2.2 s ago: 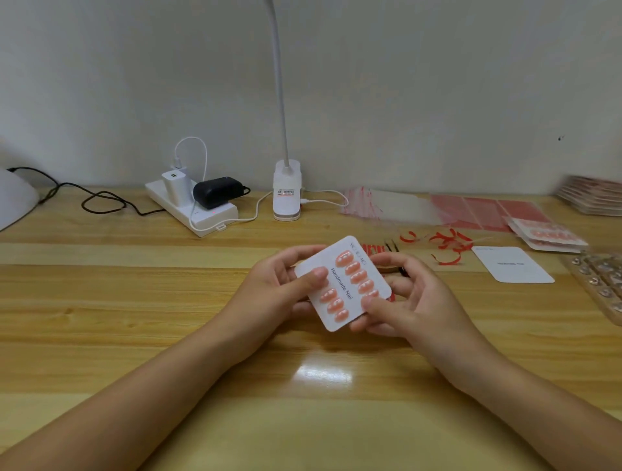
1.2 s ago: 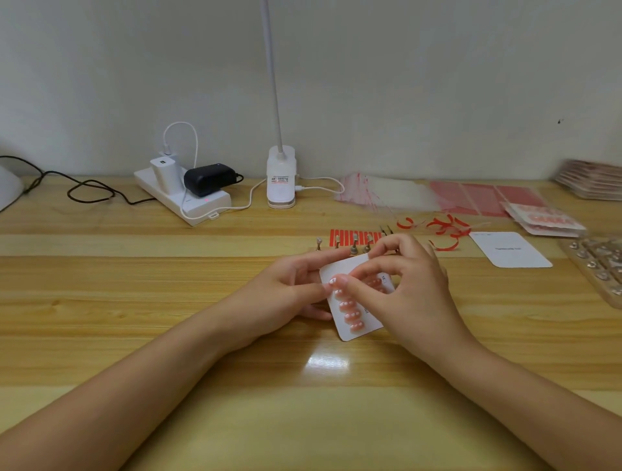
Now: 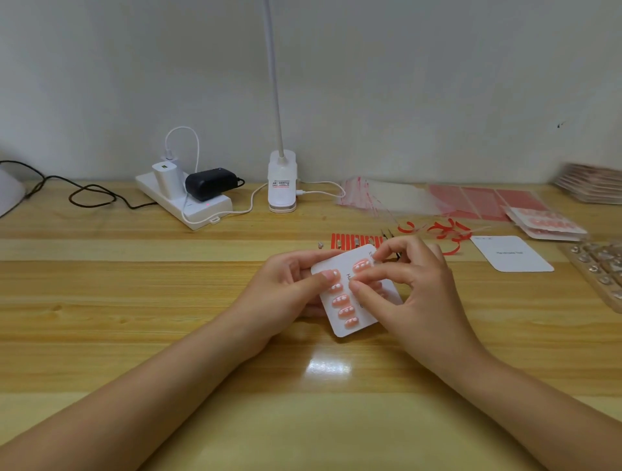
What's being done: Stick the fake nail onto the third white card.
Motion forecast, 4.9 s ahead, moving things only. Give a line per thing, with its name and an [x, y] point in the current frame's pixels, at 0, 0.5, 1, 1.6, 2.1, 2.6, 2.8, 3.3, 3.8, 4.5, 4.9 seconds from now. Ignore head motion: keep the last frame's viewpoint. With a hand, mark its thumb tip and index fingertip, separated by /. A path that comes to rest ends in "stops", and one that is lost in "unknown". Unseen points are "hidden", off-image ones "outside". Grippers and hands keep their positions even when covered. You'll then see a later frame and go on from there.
white card with pink fake nails: [356, 290] [356, 294] [355, 285] [358, 285] [357, 284] [355, 283] [355, 287] [361, 268] [355, 273] [349, 261] [348, 262]
pink fake nail: [335, 288] [338, 290] [349, 271] [344, 286] [342, 284] [338, 283] [339, 287] [341, 267] [337, 269] [333, 263] [331, 264]
pink fake nail: [346, 312] [351, 314] [351, 307] [353, 307] [354, 306] [350, 305] [348, 309] [348, 289] [345, 292] [341, 282] [341, 282]
left hand: [342, 274]/[352, 250] [345, 272]/[359, 250] [341, 267]/[353, 243] [337, 267]/[353, 244] [345, 275]/[357, 246] [344, 280]/[352, 251] [342, 284]/[350, 254] [341, 281]/[352, 248] [349, 278]/[357, 262] stops
right hand: [348, 282]/[346, 279] [333, 283]/[336, 285] [351, 266]/[353, 268] [344, 275]/[344, 274] [341, 273]/[341, 273] [346, 275]/[349, 276] [366, 257]/[368, 244] [379, 249]/[372, 255] [366, 260]/[371, 230] [349, 284]/[346, 278] [354, 275]/[352, 274]

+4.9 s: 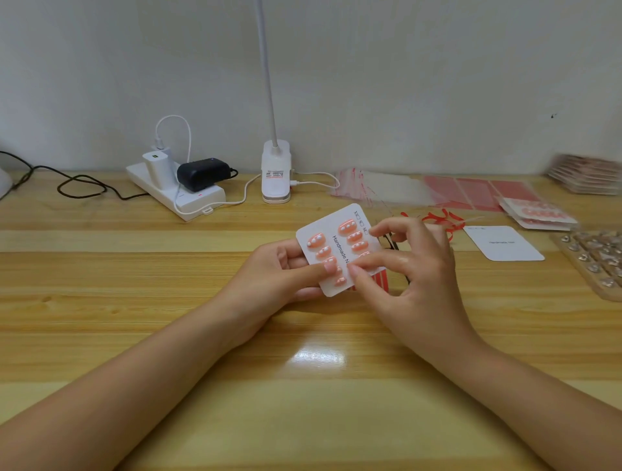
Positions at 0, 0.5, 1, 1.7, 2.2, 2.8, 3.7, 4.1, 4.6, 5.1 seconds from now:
white card with pink fake nails: [341, 251] [341, 253] [342, 253] [338, 248] [339, 247] [342, 250] [331, 242] [334, 243] [356, 226] [364, 291]
pink fake nail: [324, 253] [326, 254] [326, 255] [322, 251] [324, 251] [325, 253] [312, 249] [314, 250] [338, 232] [360, 308]
pink fake nail: [334, 271] [336, 274] [335, 274] [332, 270] [337, 268] [338, 272] hidden hidden [353, 250] [382, 306]
left hand: [340, 270]/[346, 252] [335, 273]/[347, 258] [335, 270]/[347, 258] [331, 264]/[345, 254] [332, 268]/[347, 254] [347, 274]/[351, 253] [331, 269]/[332, 250] [339, 279]/[337, 251] [322, 240]/[331, 240] [312, 217]/[323, 214]
right hand: [347, 264]/[345, 262] [329, 272]/[338, 269] [333, 271]/[338, 268] [327, 269]/[332, 268] [337, 263]/[338, 265] [330, 267]/[335, 268] [362, 251]/[360, 259] [361, 250]/[361, 263] [388, 227]/[376, 239] [380, 249]/[382, 267]

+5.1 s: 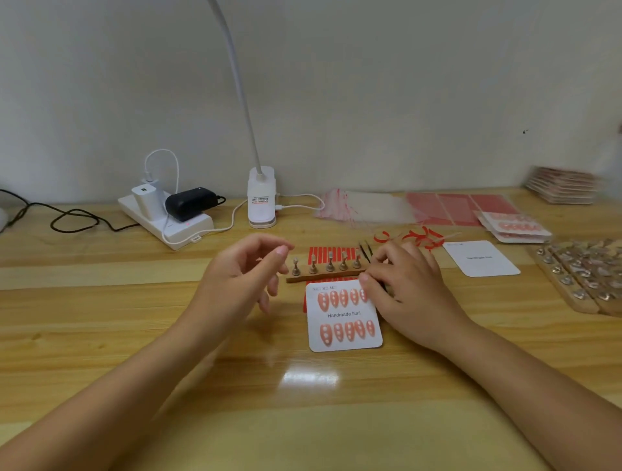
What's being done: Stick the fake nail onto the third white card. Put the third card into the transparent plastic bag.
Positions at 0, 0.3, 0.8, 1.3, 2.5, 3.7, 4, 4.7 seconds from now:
transparent plastic bag: hidden hidden [380, 206] [374, 145] [291, 227] [318, 275] [313, 277] [295, 277]
wooden nail stand with five metal pegs: [329, 274] [329, 274] [329, 274] [329, 274] [327, 251] [317, 250] stops
left hand: [287, 248]/[297, 244] [348, 200]/[353, 195] [383, 212]/[374, 212] [362, 163]/[367, 155] [286, 246]/[287, 246] [327, 281]/[316, 230] [321, 274]/[321, 238] [315, 263]/[266, 196]
right hand: [357, 273]/[362, 290] [352, 274]/[368, 285] [369, 259]/[383, 282] [377, 246]/[374, 257] [334, 247]/[340, 232] [337, 257]/[340, 279] [326, 267]/[327, 283] [326, 260]/[324, 254]

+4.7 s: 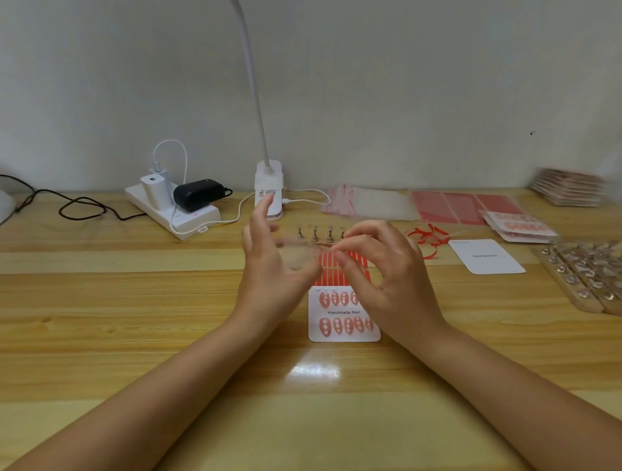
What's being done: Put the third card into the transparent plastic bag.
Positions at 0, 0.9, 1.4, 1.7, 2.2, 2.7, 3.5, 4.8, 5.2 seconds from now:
white card with pink fake nails: [343, 313] [321, 305] [330, 268] [340, 194] [352, 204] [348, 243] [324, 295] [362, 319] [359, 324]
transparent plastic bag: [304, 267] [292, 266] [284, 275] [282, 305] [294, 301] [317, 299] [327, 291] [360, 316] [356, 324]
pink fake nail: [337, 326] [312, 313] hidden hidden hidden hidden hidden hidden hidden
pink fake nail: [359, 324] [333, 318] hidden hidden hidden hidden hidden hidden hidden
left hand: [324, 255]/[278, 187] [303, 245]/[314, 228] [289, 237]/[308, 217] [321, 245]/[338, 250] [314, 222]/[340, 237] [303, 226]/[344, 245] [302, 232]/[346, 233] [341, 269]/[357, 265] [342, 271]/[358, 267]
right hand: [335, 251]/[333, 245] [315, 338]/[307, 281] [350, 266]/[341, 262] [360, 205]/[351, 180] [364, 209]/[356, 187] [362, 232]/[348, 218] [329, 259]/[331, 261] [334, 261]/[327, 255] [342, 250]/[338, 257]

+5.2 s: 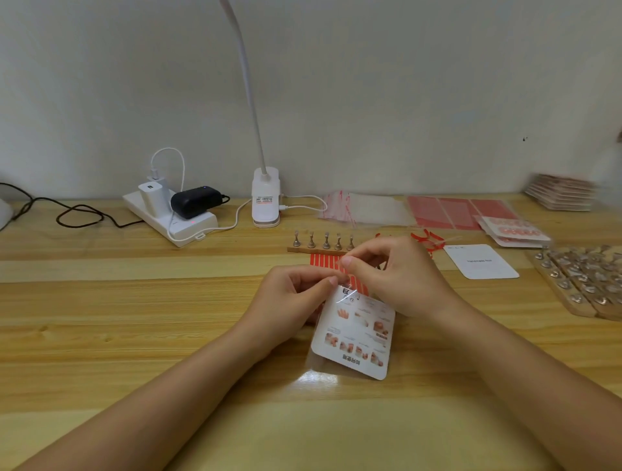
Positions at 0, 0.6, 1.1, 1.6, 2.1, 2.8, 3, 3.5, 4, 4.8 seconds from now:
white card with pink fake nails: [355, 330] [348, 294] [348, 297] [348, 299] [349, 297] [340, 311] [342, 313] [342, 307] [346, 313] [347, 324]
transparent plastic bag: [352, 330] [354, 296] [354, 297] [351, 297] [349, 297] [343, 310] [345, 312] [342, 306] [346, 312] [348, 324]
thin adhesive liner strip: [345, 267] [462, 203] [407, 214] hidden hidden hidden hidden hidden hidden hidden
left hand: [337, 278]/[353, 274] [312, 260]/[325, 256] [314, 261]/[327, 257] [315, 260]/[328, 255] [325, 263]/[330, 255] [327, 267]/[332, 268] [325, 263]/[333, 266] [320, 262]/[328, 263] [318, 283]/[323, 272] [309, 298]/[315, 297]
right hand: [337, 257]/[333, 264] [467, 197]/[465, 199] [413, 212]/[404, 208] [405, 202]/[388, 199] [371, 260]/[370, 259] [362, 274]/[364, 275] [361, 275]/[361, 279] [369, 266]/[365, 267] [372, 273]/[368, 267] [374, 297]/[372, 302]

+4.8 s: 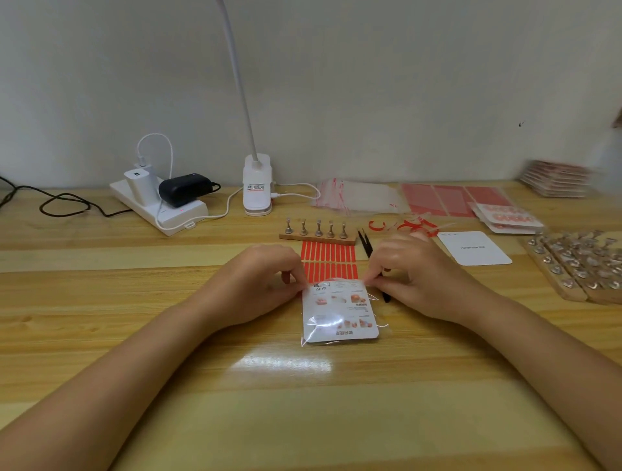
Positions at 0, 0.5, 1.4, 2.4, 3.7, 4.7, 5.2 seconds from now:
white card with pink fake nails: [339, 311] [346, 314] [344, 314] [355, 288] [377, 286] [510, 212] [515, 207]
transparent plastic bag: [340, 311] [347, 314] [344, 314] [357, 289] [378, 286] [510, 212] [515, 207]
left hand: [300, 286]/[306, 285] [306, 295]/[329, 282] [317, 303]/[323, 296] [310, 277]/[326, 259] [342, 276]/[364, 246] [350, 300]/[366, 285] [347, 298]/[363, 285]
right hand: [366, 284]/[364, 289] [366, 282]/[364, 287] [354, 314]/[348, 325] [368, 266]/[370, 281] [370, 266]/[360, 243] [528, 200]/[511, 200] [401, 196]/[391, 180]

